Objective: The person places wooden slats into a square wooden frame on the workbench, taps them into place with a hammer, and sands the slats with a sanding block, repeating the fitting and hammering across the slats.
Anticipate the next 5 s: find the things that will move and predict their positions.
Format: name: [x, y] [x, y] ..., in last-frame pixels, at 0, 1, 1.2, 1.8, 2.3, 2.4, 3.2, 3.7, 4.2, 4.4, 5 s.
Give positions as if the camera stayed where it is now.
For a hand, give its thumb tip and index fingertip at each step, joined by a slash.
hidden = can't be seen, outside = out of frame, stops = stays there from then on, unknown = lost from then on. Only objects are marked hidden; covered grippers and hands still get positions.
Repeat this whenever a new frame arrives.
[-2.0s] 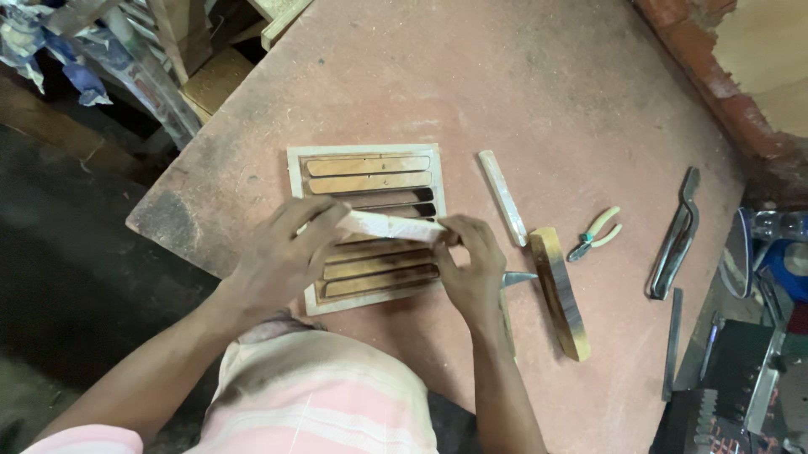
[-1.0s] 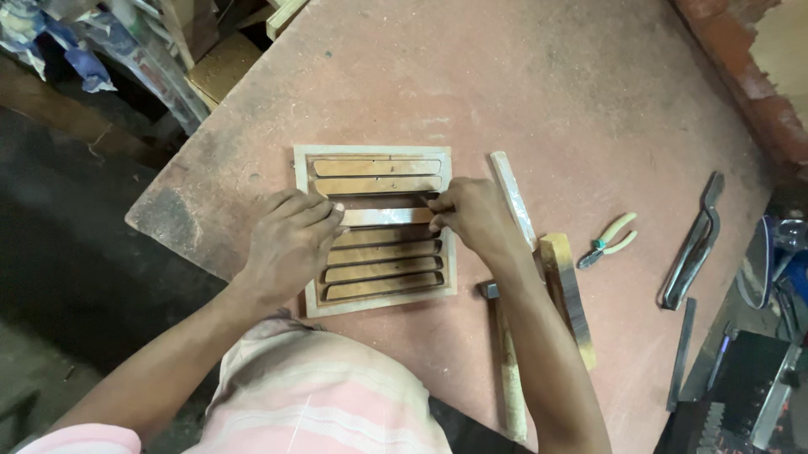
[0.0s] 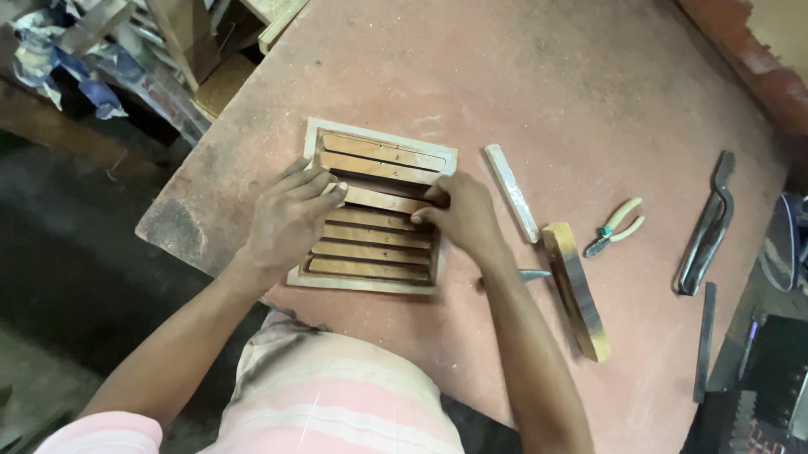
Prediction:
square wooden slotted frame: [372, 208] [373, 207] [373, 207] [373, 207] [373, 207] [373, 207] [373, 207] [373, 207] [370, 239] [366, 253] [385, 200]
hammer with wooden handle: [511, 309] [472, 189] [487, 182] [359, 195] [483, 164] [463, 169] [567, 270] [526, 320] [529, 350] [527, 350] [519, 311]
left hand: [330, 197]/[349, 183] [329, 221]/[331, 177] [309, 256]/[307, 213] [342, 279]/[341, 238] [351, 284]/[345, 237] [355, 289]/[350, 242] [355, 292]/[347, 250] [342, 301]/[347, 248] [335, 329]/[346, 281] [305, 347]/[338, 299] [364, 127]/[366, 124]
right hand: [420, 220]/[434, 198] [471, 148]/[478, 181] [473, 150]/[480, 172] [360, 198]/[336, 154] [445, 157]/[469, 189] [469, 138]/[472, 182] [614, 262]/[616, 278] [508, 305]/[521, 303] [513, 336]/[535, 334] [510, 343]/[533, 346] [521, 308]/[502, 301]

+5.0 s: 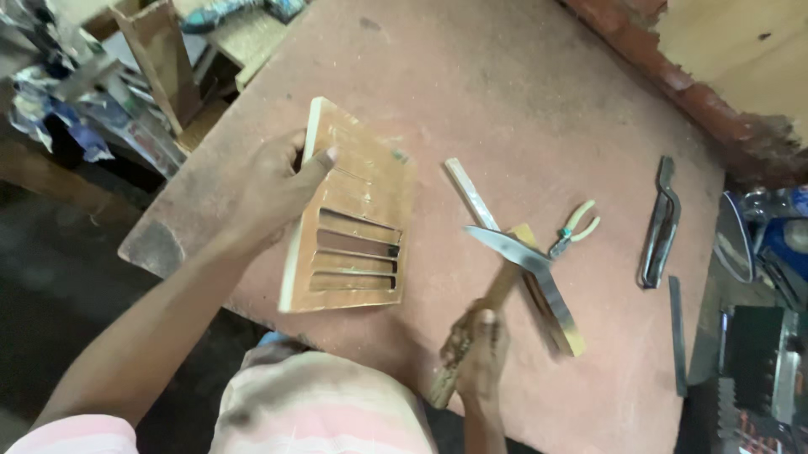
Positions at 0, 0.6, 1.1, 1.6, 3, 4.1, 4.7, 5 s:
square wooden slotted frame: [351, 212] [347, 235] [351, 235] [361, 239] [315, 247] [316, 254] [321, 261] [321, 263]
brown wooden slat: [360, 230] [360, 230] [360, 230] hidden [316, 239] hidden [453, 263] [453, 263]
hammer with wooden handle: [486, 309] [439, 310] [433, 319] [444, 330] [504, 371] stops
pliers with pale yellow handles: [572, 231] [572, 231] [572, 231] [572, 231] [585, 214] [416, 288] [380, 277] [382, 296]
dark steel oblong band: hidden hidden hidden hidden hidden [330, 250] [344, 265] [338, 262]
left hand: [328, 149]/[331, 148] [322, 224]/[311, 181] [332, 223]/[319, 178] [339, 224]/[333, 178] [344, 265]/[361, 240] [370, 323]/[375, 301] [393, 246]/[395, 224] [388, 243]/[395, 229]
right hand: [491, 311]/[475, 308] [437, 311]/[426, 324] [429, 311]/[419, 324] [434, 327]/[433, 333] [585, 192]/[617, 183] [476, 280]/[461, 266] [420, 293]/[426, 261] [377, 309]/[400, 305]

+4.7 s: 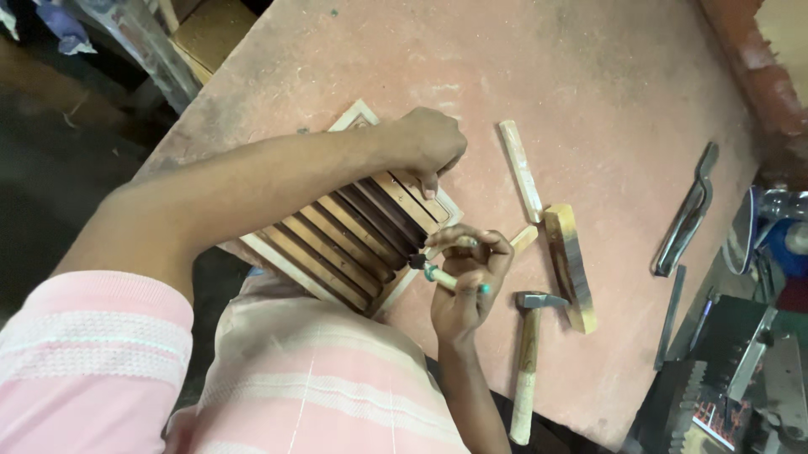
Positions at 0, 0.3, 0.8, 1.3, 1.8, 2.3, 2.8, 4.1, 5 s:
pliers with pale yellow handles: [446, 265] [440, 281] [458, 294] [517, 327] [501, 251] [458, 250] [690, 266] hidden [464, 326]
dark steel oblong band: [379, 224] [371, 221] [415, 228] [463, 235] [489, 153] stops
dark steel oblong band: [394, 212] [394, 212] [394, 212] [394, 212] [394, 212] [381, 191] [659, 68] [370, 213] [360, 199]
left hand: [430, 207]/[434, 183] [420, 201]/[429, 185] [412, 188]/[419, 171] [446, 68]/[452, 63] [381, 217]/[390, 197] [396, 291]/[400, 273] [390, 289]/[392, 269] [322, 191]/[359, 175] [313, 176]/[309, 156]
right hand: [473, 277]/[474, 237] [419, 283]/[439, 279] [447, 311]/[465, 314] [504, 327]/[526, 333] [525, 261]/[544, 239] [458, 266]/[487, 235] [693, 239]/[717, 241] [446, 288]/[464, 263] [409, 241]/[409, 225]

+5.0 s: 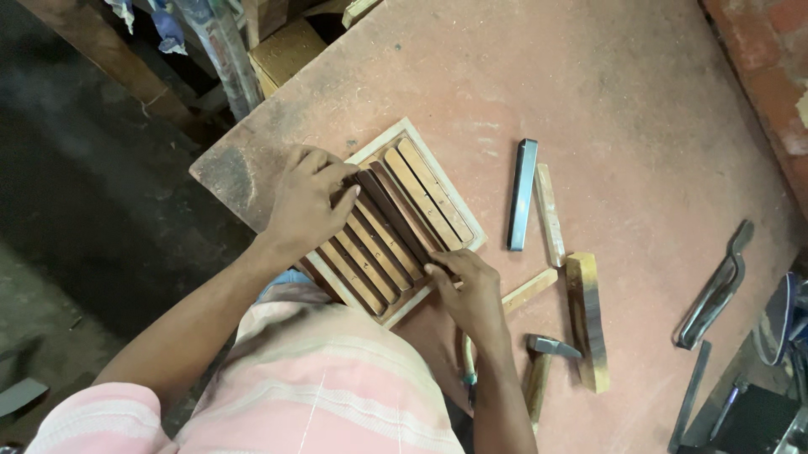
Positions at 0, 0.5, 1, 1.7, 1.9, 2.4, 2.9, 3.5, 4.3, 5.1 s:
square wooden slotted frame: [393, 223] [393, 223] [393, 223] [393, 223] [393, 223] [393, 223] [393, 223] [376, 227] [378, 222] [398, 230]
brown wooden slat: [520, 295] [520, 295] [520, 295] [520, 295] [520, 295] [520, 295] [520, 295] [520, 295] [564, 305] [496, 273]
yellow and dark brown wooden block: [587, 322] [587, 322] [619, 310] [396, 205] [409, 209] [624, 258] [616, 280] stops
dark steel oblong band: [393, 219] [396, 218] [397, 221] [396, 222] [396, 223] [407, 229] [407, 229] [391, 230] [395, 224] [403, 226]
left hand: [354, 191]/[354, 172] [348, 189]/[355, 172] [351, 190]/[361, 173] [359, 189]/[364, 178] [358, 189]/[363, 179] outside/[346, 0] [459, 45]/[481, 58] [403, 257]/[406, 247] [412, 236]/[420, 231] [423, 232]/[432, 227]
right hand: [431, 268]/[434, 252] [450, 263]/[452, 250] [604, 307]/[625, 316] [416, 236]/[427, 171] [430, 248]/[444, 191] [602, 266]/[623, 267] [356, 294]/[352, 264] [530, 333]/[539, 323] [578, 322]/[589, 308] [508, 276]/[502, 248]

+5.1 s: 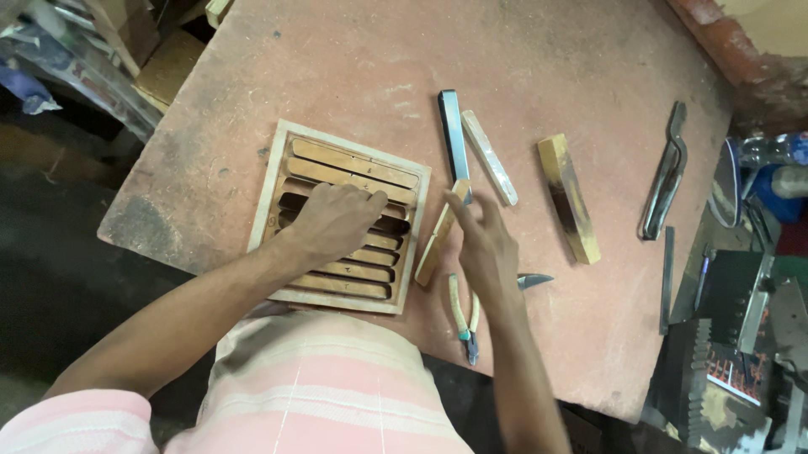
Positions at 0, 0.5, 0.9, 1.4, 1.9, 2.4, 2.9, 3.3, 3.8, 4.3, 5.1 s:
brown wooden slat: [442, 232] [495, 215] [390, 261] [341, 217] [338, 210] [347, 208] stops
yellow and dark brown wooden block: [569, 199] [569, 199] [569, 199] [569, 199] [569, 199] [570, 190] [488, 159] [307, 122] [389, 140] [523, 197] [612, 240]
left hand: [367, 213]/[373, 205] [371, 209]/[374, 204] [369, 210]/[374, 204] [313, 194]/[323, 183] [283, 211]/[294, 187] [310, 253]/[275, 198] [339, 302]/[339, 254] [348, 299]/[344, 257] [351, 297]/[349, 257] [346, 290]/[348, 256] [343, 299]/[345, 264]
right hand: [465, 228]/[450, 203] [442, 230]/[446, 213] [417, 237]/[406, 218] [405, 235]/[394, 212] [391, 233]/[396, 211] [559, 202]/[589, 195] [497, 178]/[468, 129] [348, 141]/[271, 111] [407, 185]/[379, 128] [478, 165]/[500, 127] [638, 247]/[661, 214]

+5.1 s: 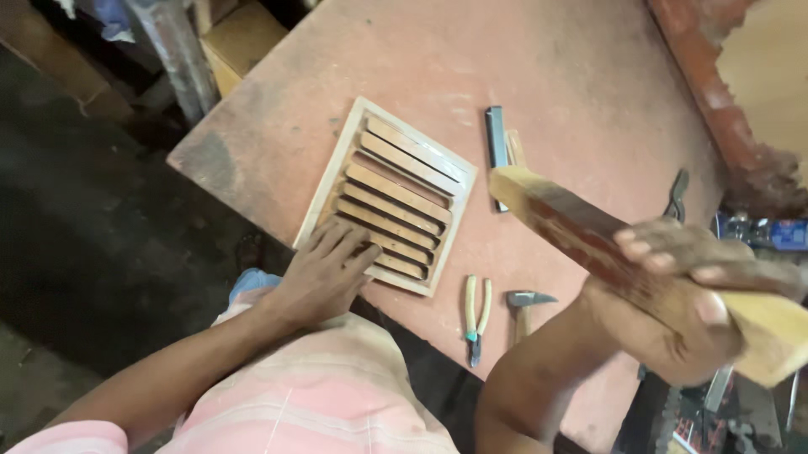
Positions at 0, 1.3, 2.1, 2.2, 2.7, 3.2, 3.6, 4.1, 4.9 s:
yellow and dark brown wooden block: [638, 267] [578, 229] [578, 229] [578, 229] [578, 229] [578, 229] [576, 225] [433, 191] [547, 157]
dark steel oblong band: [497, 156] [469, 183] [408, 179] [408, 180] [401, 182] [404, 178] [411, 185] [389, 174] [428, 193]
left hand: [366, 281]/[377, 247] [393, 233]/[388, 195] [361, 172]/[377, 148] [354, 174]/[370, 154] [352, 207]/[350, 165] [353, 236]/[352, 171] [361, 233]/[365, 172] [366, 228]/[365, 162] [405, 191]/[419, 167]
right hand: [664, 275]/[691, 249] [492, 218]/[498, 217] [449, 212]/[454, 196] [443, 211]/[447, 196] [446, 212]/[450, 197] [530, 315]/[581, 307] [566, 238]/[590, 230] [451, 235]/[469, 182] [531, 167]/[559, 147]

